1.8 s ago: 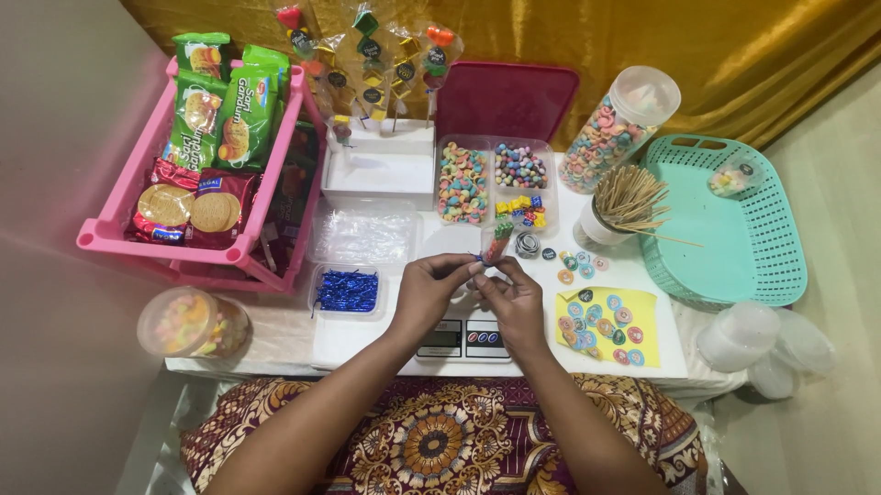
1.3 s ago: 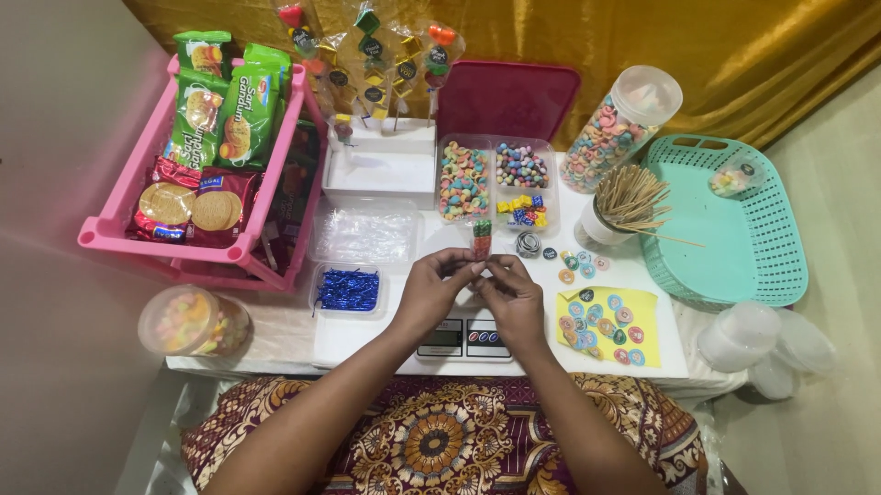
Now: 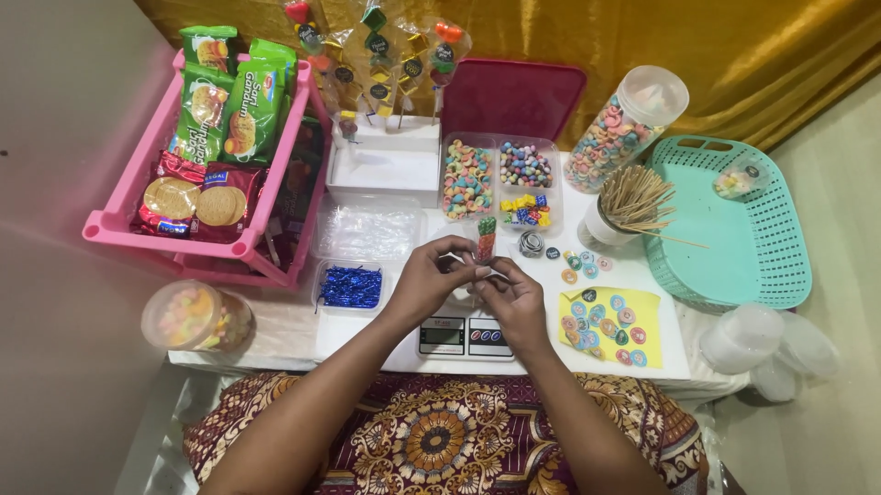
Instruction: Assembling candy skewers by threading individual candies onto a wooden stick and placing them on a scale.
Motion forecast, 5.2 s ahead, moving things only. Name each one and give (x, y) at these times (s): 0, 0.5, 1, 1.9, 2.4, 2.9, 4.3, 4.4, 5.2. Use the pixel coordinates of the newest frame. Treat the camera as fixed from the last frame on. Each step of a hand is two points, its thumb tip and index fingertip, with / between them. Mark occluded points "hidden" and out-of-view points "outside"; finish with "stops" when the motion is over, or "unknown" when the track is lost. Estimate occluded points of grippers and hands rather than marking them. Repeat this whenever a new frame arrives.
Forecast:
wrapped candy skewer with green, orange and red candies: (486, 243) (484, 239) (490, 244) (494, 244) (501, 249) (502, 253) (502, 253) (503, 251) (497, 241)
left hand: (487, 277)/(479, 253) (480, 262)/(477, 252) (485, 267)/(481, 258) (480, 256)/(484, 252) (487, 259)/(486, 258) (487, 264)/(486, 266) (485, 258)/(487, 261) (489, 263)/(489, 263) (488, 270)/(483, 263)
right hand: (475, 288)/(477, 265) (484, 278)/(485, 261) (492, 275)/(495, 262) (491, 274)/(497, 263) (498, 273)/(505, 256) (505, 267)/(503, 266) (510, 265)/(509, 261) (510, 265)/(509, 261) (500, 271)/(513, 254)

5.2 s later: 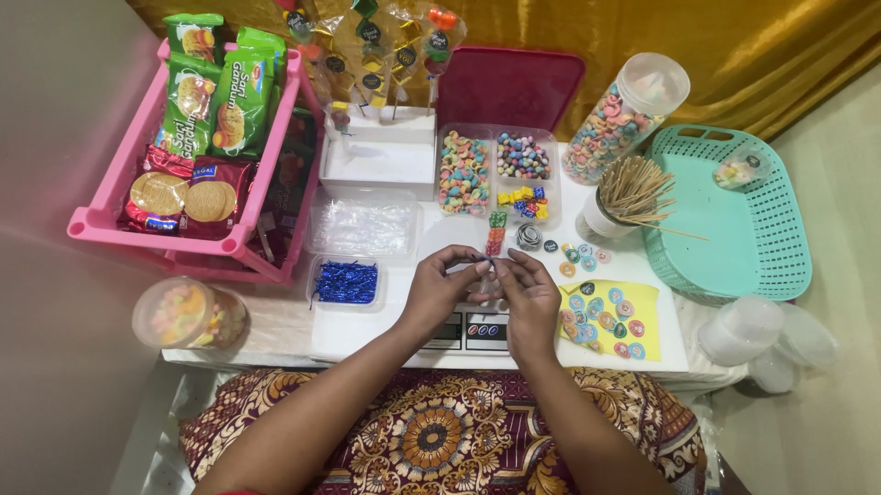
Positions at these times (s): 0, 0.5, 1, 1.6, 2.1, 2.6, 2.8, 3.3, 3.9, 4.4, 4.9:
wrapped candy skewer with green, orange and red candies: (496, 238) (507, 240) (513, 244) (500, 239) (500, 242) (498, 242) (498, 242) (494, 246) (493, 246) (500, 243) (505, 241)
left hand: (486, 267)/(481, 260) (486, 273)/(488, 265) (487, 273)/(493, 258) (482, 264)/(485, 260) (482, 265)/(482, 280) (477, 266)/(478, 264) (478, 268)/(480, 267) (470, 263)/(477, 267) (485, 271)/(484, 274) (484, 266)/(488, 278) (473, 259)/(491, 256)
right hand: (499, 268)/(511, 251) (492, 263)/(491, 256) (503, 264)/(493, 259) (494, 263)/(491, 260) (498, 265)/(492, 261) (499, 267)/(490, 260) (500, 269)/(490, 263) (494, 269)/(481, 265) (496, 269)/(487, 265) (499, 268)/(491, 264) (505, 266)/(494, 262)

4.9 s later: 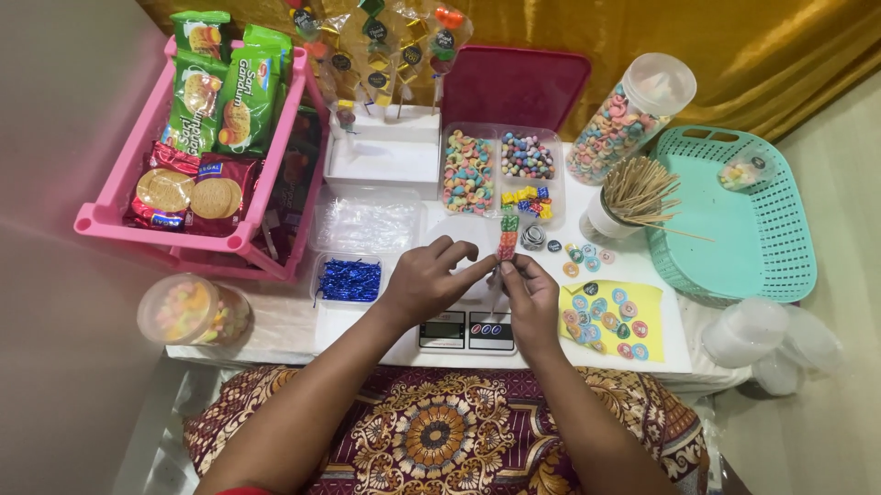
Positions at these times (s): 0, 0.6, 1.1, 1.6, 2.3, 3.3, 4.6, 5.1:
wrapped candy skewer with green, orange and red candies: (508, 241) (509, 239) (507, 237) (506, 238) (468, 220) (456, 214) (445, 208) (435, 201)
left hand: (476, 258)/(494, 255) (494, 260)/(489, 265) (477, 258)/(493, 255) (487, 262)/(488, 260) (470, 233)/(470, 227) (455, 227)/(458, 223) (441, 232)/(435, 217) (431, 224)/(417, 209)
right hand: (508, 265)/(497, 261) (507, 266)/(499, 261) (505, 262)/(495, 258) (504, 263)/(495, 262) (490, 282)/(492, 273) (485, 320)/(490, 321) (544, 247)/(551, 258) (541, 249)/(549, 258)

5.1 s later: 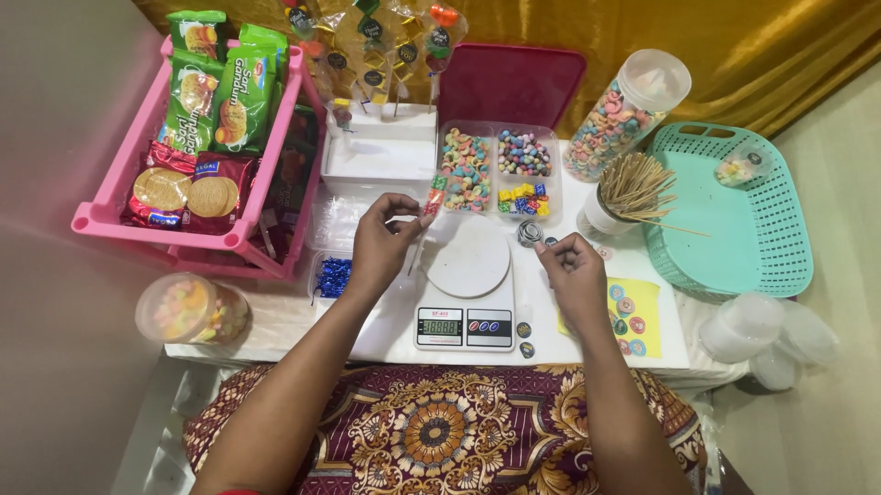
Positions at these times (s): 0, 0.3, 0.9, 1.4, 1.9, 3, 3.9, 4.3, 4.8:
wrapped candy skewer with green, orange and red candies: (434, 199) (426, 193) (464, 242) (464, 242) (464, 242) (465, 244) (466, 245) (461, 245) (462, 233)
left hand: (429, 222)/(415, 207) (423, 217)/(411, 205) (451, 261)/(451, 254) (369, 184)/(370, 178) (348, 177)/(343, 169) (449, 241)/(451, 230) (471, 259)/(470, 235) (465, 257)/(466, 233) (462, 246)/(451, 224)
right hand: (540, 246)/(547, 255) (540, 247)/(547, 256) (527, 253)/(535, 261) (518, 263)/(526, 268) (486, 329)/(490, 327) (494, 312)/(485, 302) (563, 251)/(557, 246) (567, 249)/(559, 244) (562, 244)/(557, 235)

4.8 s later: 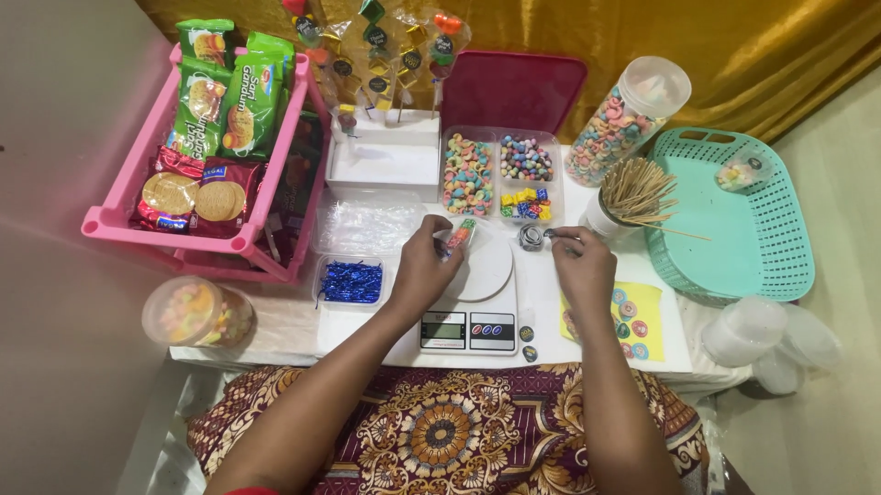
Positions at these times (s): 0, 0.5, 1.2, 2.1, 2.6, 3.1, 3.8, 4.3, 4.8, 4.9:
wrapped candy skewer with green, orange and red candies: (460, 237) (471, 236) (480, 255) (482, 256) (488, 255) stops
round black sticker: (548, 234) (530, 233) (487, 254) (481, 259) (486, 258) stops
left hand: (460, 249)/(449, 228) (470, 244)/(456, 235) (495, 275)/(483, 222) (493, 277)/(485, 227) (489, 274)/(491, 228) (482, 252)/(481, 222) (483, 258)/(481, 226) (485, 261)/(485, 228) stops
right hand: (559, 247)/(554, 238) (537, 236)/(546, 216) (484, 263)/(490, 247) (486, 259)/(490, 253) (491, 256)/(508, 241) (493, 257)/(513, 231) (504, 259)/(505, 247) stops

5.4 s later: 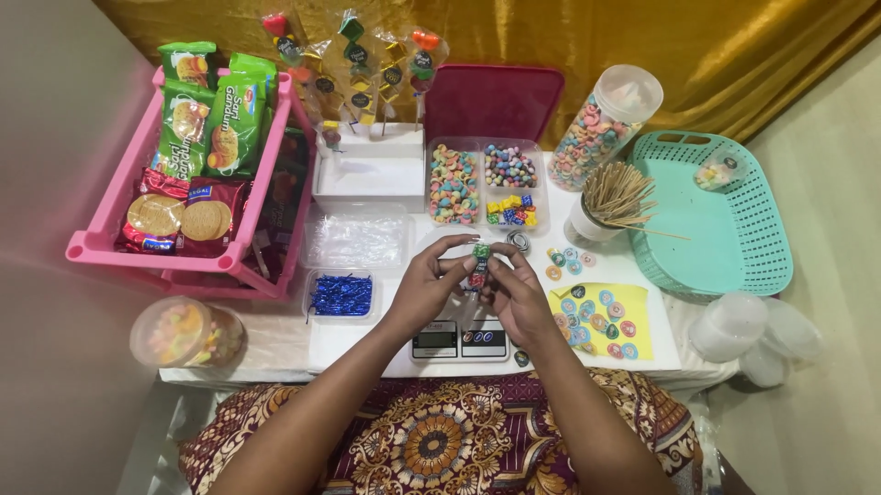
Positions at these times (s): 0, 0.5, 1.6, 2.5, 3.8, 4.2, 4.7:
wrapped candy skewer with green, orange and red candies: (479, 267) (479, 266) (486, 271) (489, 264) (357, 134) (358, 137) (365, 131)
round black sticker: (480, 267) hidden hidden (489, 261) (358, 136) (360, 139) (367, 131)
left hand: (475, 262)/(476, 238) (474, 262)/(476, 241) (478, 268)/(481, 249) (485, 275)/(461, 228) (370, 150)/(365, 143) (369, 150)/(364, 142) (371, 148)/(368, 135)

